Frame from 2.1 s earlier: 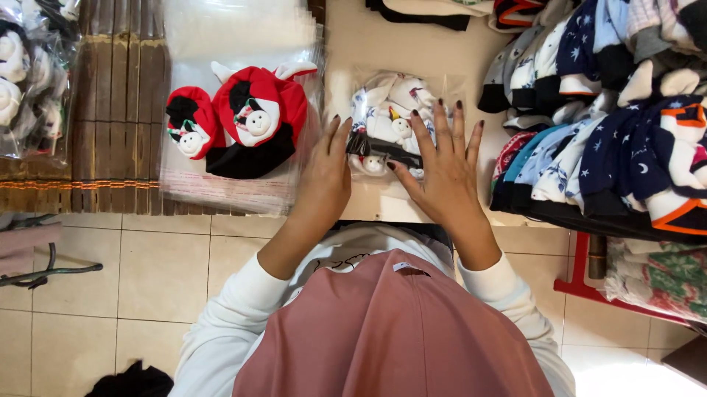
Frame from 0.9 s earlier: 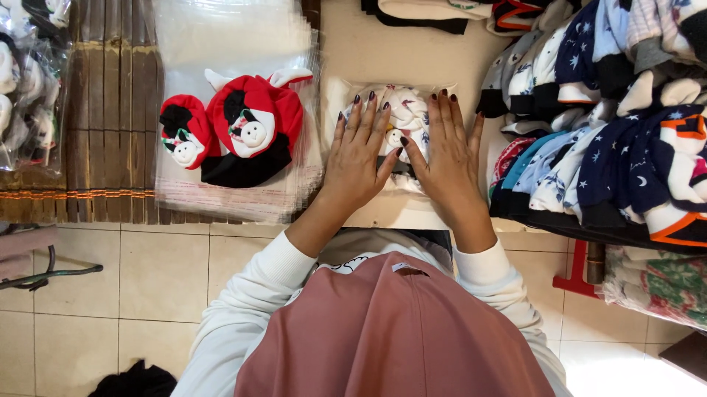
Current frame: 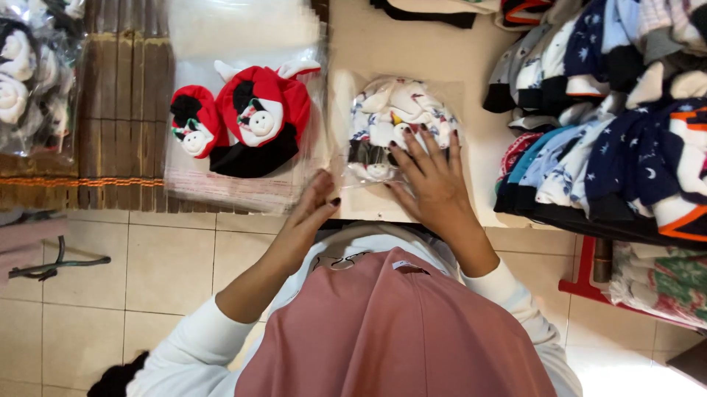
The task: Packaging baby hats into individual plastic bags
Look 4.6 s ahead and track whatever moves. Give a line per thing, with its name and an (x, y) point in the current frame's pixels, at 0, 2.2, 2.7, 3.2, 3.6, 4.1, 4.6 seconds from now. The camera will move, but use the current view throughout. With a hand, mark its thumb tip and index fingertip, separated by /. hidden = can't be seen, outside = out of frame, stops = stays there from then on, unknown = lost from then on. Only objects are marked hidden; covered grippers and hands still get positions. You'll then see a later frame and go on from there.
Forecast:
bagged white baby hat set with yellow detail: (401, 130) hidden outside outside hidden hidden hidden
white patterned baby hat with green-capped snowman: hidden hidden hidden outside (643, 71) (393, 137) (392, 134)
right hand: (386, 187)/(389, 148) (635, 183)/outside (691, 6)/outside outside (588, 127)/(601, 112) (411, 162)/(414, 129) (469, 131)/(470, 109)

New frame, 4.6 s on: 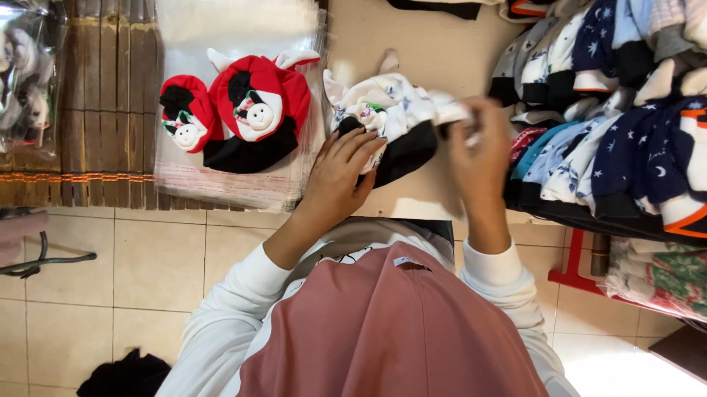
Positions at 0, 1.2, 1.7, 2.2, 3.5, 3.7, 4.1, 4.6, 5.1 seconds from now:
white snowman baby bootie: (455, 115) (434, 153) (429, 157) (416, 149) hidden hidden (433, 159) stops
white snowman baby bootie: hidden hidden hidden hidden (372, 125) (375, 127) (353, 172) (368, 172) (432, 157)
left hand: (375, 170)/(385, 140) (389, 151)/(386, 144) (395, 142)/(389, 137) (398, 136)/(391, 132) (367, 154)/(372, 140) (361, 146)/(351, 115) (354, 162)/(349, 138) (363, 167)/(364, 144) (381, 175)/(377, 152)
right hand: (464, 125)/(464, 101) (448, 145)/(466, 151) (439, 180)/(443, 164) (414, 158)/(421, 148) (367, 162)/(384, 147) (379, 157)/(382, 143) (364, 198)/(369, 173) (372, 200)/(381, 185) (433, 173)/(438, 164)

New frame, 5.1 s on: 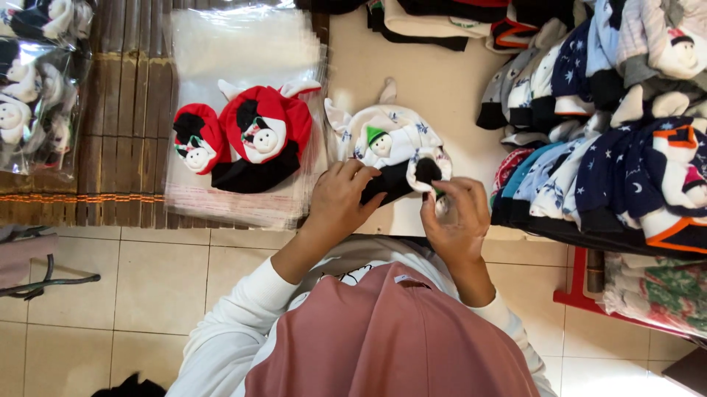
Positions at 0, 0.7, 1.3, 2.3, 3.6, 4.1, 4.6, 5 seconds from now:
white patterned baby hat with green-capped snowman: (387, 149) (387, 148) (384, 146) (385, 145) (388, 150) (398, 127) (392, 128) (417, 121)
white snowman baby bootie: (429, 176) (410, 182) (402, 186) (381, 187) (385, 178) (385, 178) (388, 170) (388, 167)
red baby hat with black brim: (263, 137) (263, 137) (263, 137) (263, 137) (263, 137) (263, 137) (261, 133) (235, 126)
left hand: (380, 194)/(377, 172) (379, 184)/(373, 178) (376, 179)/(374, 172) (370, 184)/(370, 177) (374, 130)/(361, 94) (379, 154)/(378, 126) (297, 156)/(283, 103) (235, 146)/(210, 95)
right hand: (429, 191)/(433, 183) (408, 204)/(410, 197) (403, 186)/(403, 182) (388, 204)/(382, 193) (391, 123)/(404, 110) (406, 107)/(427, 63) (410, 105)/(414, 89) (336, 125)/(340, 91)

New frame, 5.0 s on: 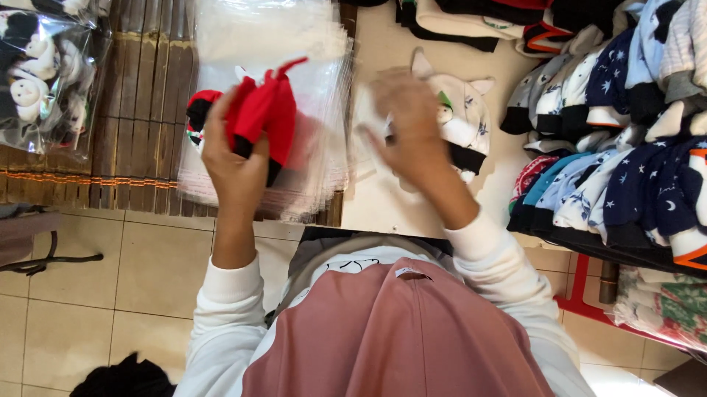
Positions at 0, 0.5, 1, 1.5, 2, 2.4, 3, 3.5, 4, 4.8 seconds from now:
white patterned baby hat with green-capped snowman: (451, 124) (451, 124) (451, 124) (451, 124) (482, 119) (475, 113) (579, 80) (578, 101) (547, 113) (542, 138)
red baby hat with black brim: (261, 121) (231, 117) (260, 112) (275, 130) stops
clear plastic bag: hidden (286, 105) (380, 72) (425, 100) (410, 103) (415, 104) (417, 119) (412, 103) (416, 109) (422, 103)
left hand: (257, 140)/(237, 87) (224, 127)/(180, 92) (239, 126)/(199, 93) (389, 182)/(390, 131) (394, 162)/(400, 144) (401, 160)/(405, 150) (437, 194)/(447, 172) (421, 151)/(426, 138) (440, 189)/(438, 155) (428, 154)/(442, 79)
right hand: (361, 124)/(368, 89) (295, 136)/(292, 125) (377, 99)/(367, 93) (463, 150)/(498, 152) (512, 128)/(519, 106) (449, 167)/(471, 132) (552, 133)/(583, 112) (558, 157)/(572, 139) (541, 173)/(545, 154) (533, 193)/(533, 186)

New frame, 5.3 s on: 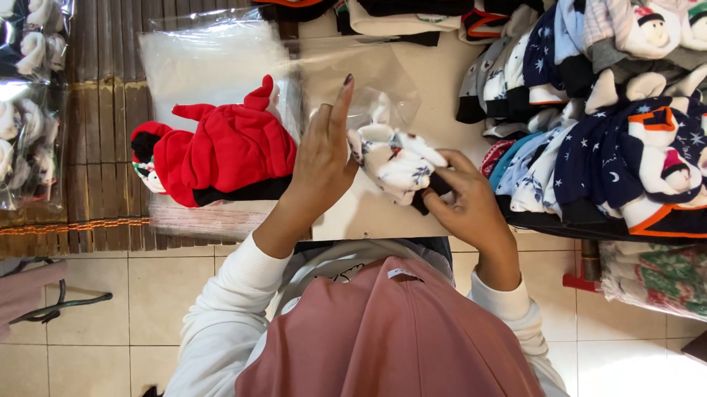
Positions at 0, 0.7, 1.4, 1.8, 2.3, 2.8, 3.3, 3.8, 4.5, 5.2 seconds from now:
white patterned baby hat with green-capped snowman: (403, 163) (408, 131) (416, 117) (363, 130) (364, 132) (365, 131) (367, 138) (369, 146) (369, 134) (382, 88)
white snowman baby bootie: hidden hidden hidden hidden hidden hidden (403, 172) (391, 196) (397, 174) (401, 167)
white snowman baby bootie: hidden hidden hidden hidden hidden (367, 188) (366, 187) (350, 194) (361, 179) (363, 174)
clear plastic bag: (362, 99) (365, 98) (384, 107) (355, 119) (358, 121) (357, 123) (361, 131) (367, 135) (373, 130) (386, 85)
left hand: (350, 151)/(349, 87) (382, 148)/(393, 145) (418, 201)/(421, 198) (350, 178)/(352, 167) (349, 182)/(358, 168) (352, 186)/(363, 178) (361, 200)/(356, 171) (333, 194)/(342, 167) (341, 185)/(339, 172) (317, 54)/(328, 42)
right hand: (428, 193)/(421, 172) (421, 171)/(422, 144) (420, 169)/(438, 140) (367, 176)/(377, 139) (349, 199)/(353, 173) (359, 203)/(373, 159) (413, 187)/(419, 145) (397, 212)/(418, 172) (402, 187)/(414, 186) (480, 87)/(457, 66)

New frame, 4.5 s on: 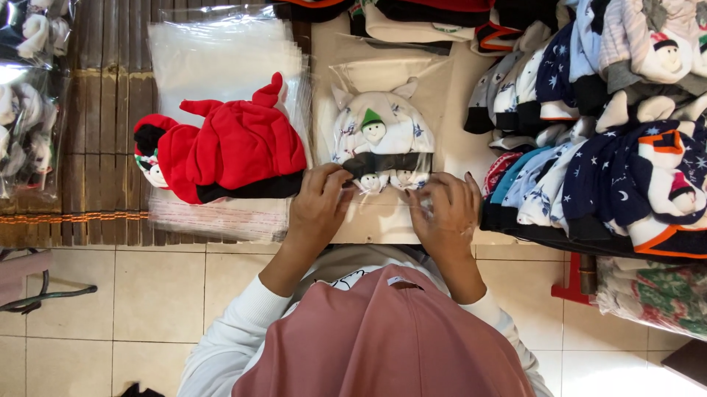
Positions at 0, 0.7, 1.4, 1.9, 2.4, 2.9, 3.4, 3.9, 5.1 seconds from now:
white patterned baby hat with green-capped snowman: (382, 138) (408, 94) (389, 125) (384, 129) (387, 124) (385, 128) (401, 94) (394, 127) (372, 135)
white snowman baby bootie: (407, 180) (412, 173) (418, 165) (411, 165) (415, 161) (410, 142) (429, 127) (412, 165) hidden
white snowman baby bootie: (371, 182) (376, 178) (380, 173) (375, 173) (377, 169) (366, 151) (381, 137) (375, 170) (376, 181)
clear plastic bag: (387, 135) (412, 91) (387, 147) (384, 151) (388, 146) (387, 151) (401, 101) (395, 133) (372, 137)
left hand: (350, 187)/(349, 174) (347, 57)/(360, 45) (368, 192)/(373, 159) (339, 194)/(332, 181) (339, 191)/(337, 190) (312, 168)/(311, 159) (326, 161)/(321, 149) (348, 174)/(344, 147) (369, 184)/(355, 148)
right hand: (411, 192)/(424, 192) (502, 99)/(482, 77) (425, 185)/(438, 141) (444, 167)/(452, 147) (450, 162)/(449, 161) (464, 142)/(459, 142) (484, 117)/(478, 137) (439, 162)/(460, 137) (382, 165)/(395, 121)

